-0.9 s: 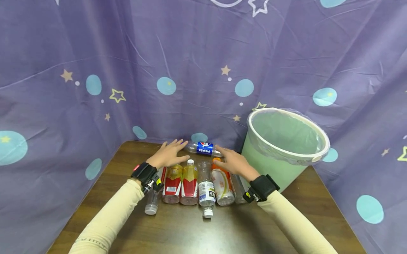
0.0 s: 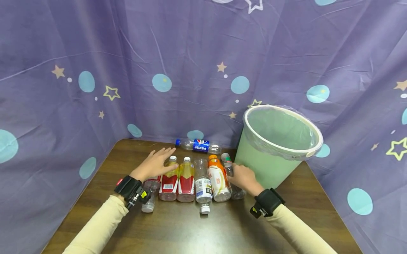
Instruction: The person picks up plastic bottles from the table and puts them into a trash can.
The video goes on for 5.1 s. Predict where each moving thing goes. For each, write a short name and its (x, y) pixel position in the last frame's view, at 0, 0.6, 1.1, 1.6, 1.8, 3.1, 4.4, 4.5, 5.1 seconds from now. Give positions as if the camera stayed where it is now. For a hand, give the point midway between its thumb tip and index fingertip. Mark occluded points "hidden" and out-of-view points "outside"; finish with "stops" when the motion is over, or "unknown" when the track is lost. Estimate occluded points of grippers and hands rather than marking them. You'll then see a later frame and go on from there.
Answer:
clear water bottle with red and green label: (232, 176) (231, 176) (230, 175) (231, 175) (231, 176) (265, 103) (287, 127) (285, 127) (273, 139)
clear bottle with white and red label: (151, 193) (151, 193) (151, 193) (151, 193) (151, 193) (151, 193) (151, 188) (151, 188) (147, 183)
left hand: (180, 158) (177, 160) (172, 159) (162, 161) (161, 161) (155, 167) (153, 171) (154, 172) (151, 174)
right hand: (234, 173) (234, 174) (235, 176) (234, 176) (236, 175) (271, 99) (300, 123) (297, 126) (282, 138)

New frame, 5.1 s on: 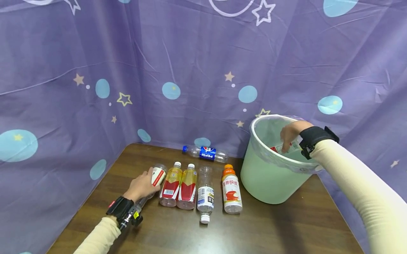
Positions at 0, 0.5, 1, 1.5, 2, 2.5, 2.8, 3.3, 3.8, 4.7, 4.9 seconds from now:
clear bottle with white and red label: (151, 185) (152, 184) (152, 184) (153, 183) (152, 183) (150, 168) (154, 155) (175, 142) (192, 139) (207, 144) (209, 145)
left hand: (157, 178) (157, 178) (157, 179) (157, 178) (157, 182) (156, 163) (160, 152) (181, 141) (200, 141) (217, 144) (219, 144)
right hand: (289, 147) (284, 149) (281, 149) (281, 147) (284, 144) (286, 130) (287, 124) (275, 111) (238, 123) (220, 146) (221, 148)

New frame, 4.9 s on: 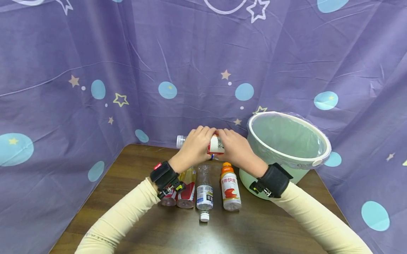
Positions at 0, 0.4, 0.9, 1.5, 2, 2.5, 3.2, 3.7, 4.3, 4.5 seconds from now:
clear bottle with white and red label: (207, 143) (210, 145) (223, 141) (249, 122) (279, 107) (293, 118) (283, 132) (281, 142) (279, 146) (279, 147)
tea bottle with red and gold label: (169, 195) (169, 195) (169, 195) (169, 195) (169, 195) (169, 195) (169, 195) (169, 195) (172, 180) (172, 180)
left hand: (217, 143) (219, 143) (208, 142) (197, 145) (182, 151) (171, 158) (170, 163) (174, 166) (176, 172) (176, 172)
right hand: (219, 146) (221, 147) (232, 142) (259, 122) (289, 111) (304, 123) (293, 136) (290, 147) (288, 152) (288, 153)

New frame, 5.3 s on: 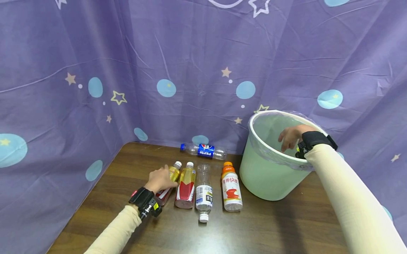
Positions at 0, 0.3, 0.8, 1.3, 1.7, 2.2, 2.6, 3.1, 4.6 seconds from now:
tea bottle with red and gold label: (168, 183) (166, 183) (162, 182) (163, 170) (174, 153) (193, 144) (204, 146) (209, 152) (231, 132)
left hand: (174, 176) (172, 178) (165, 183) (166, 172) (178, 154) (195, 145) (207, 147) (213, 153) (199, 148)
right hand: (286, 147) (285, 146) (284, 142) (285, 130) (274, 114) (242, 117) (219, 142) (215, 152) (243, 131)

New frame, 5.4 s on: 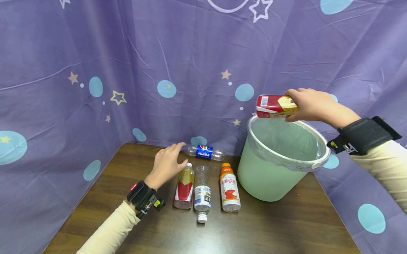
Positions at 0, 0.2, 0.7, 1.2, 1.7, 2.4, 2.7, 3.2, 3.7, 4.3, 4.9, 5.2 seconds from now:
tea bottle with red and gold label: (281, 107) (289, 108) (292, 121) (284, 132) (281, 137) (280, 142) (279, 143) (278, 144) (279, 146) (278, 149) stops
left hand: (189, 153) (188, 154) (184, 158) (181, 164) (182, 165) (183, 168) (183, 168) (183, 169) (184, 169) (184, 169) (185, 169) (188, 170)
right hand: (291, 110) (300, 112) (305, 126) (294, 138) (289, 143) (286, 148) (285, 149) (283, 150) (284, 150) (283, 146) (283, 131) (280, 124)

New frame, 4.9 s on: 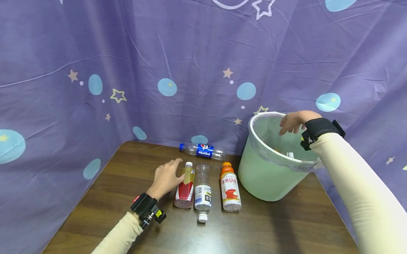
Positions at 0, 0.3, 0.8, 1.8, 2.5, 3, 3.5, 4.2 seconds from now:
tea bottle with red and gold label: (185, 186) (185, 186) (186, 185) (184, 184) (180, 183) (179, 182) (178, 175) (193, 165)
left hand: (186, 169) (189, 170) (192, 177) (188, 182) (183, 186) (181, 188) (180, 181) (192, 169)
right hand: (285, 131) (283, 124) (265, 122) (252, 145) (238, 160) (237, 164) (238, 167) (228, 164)

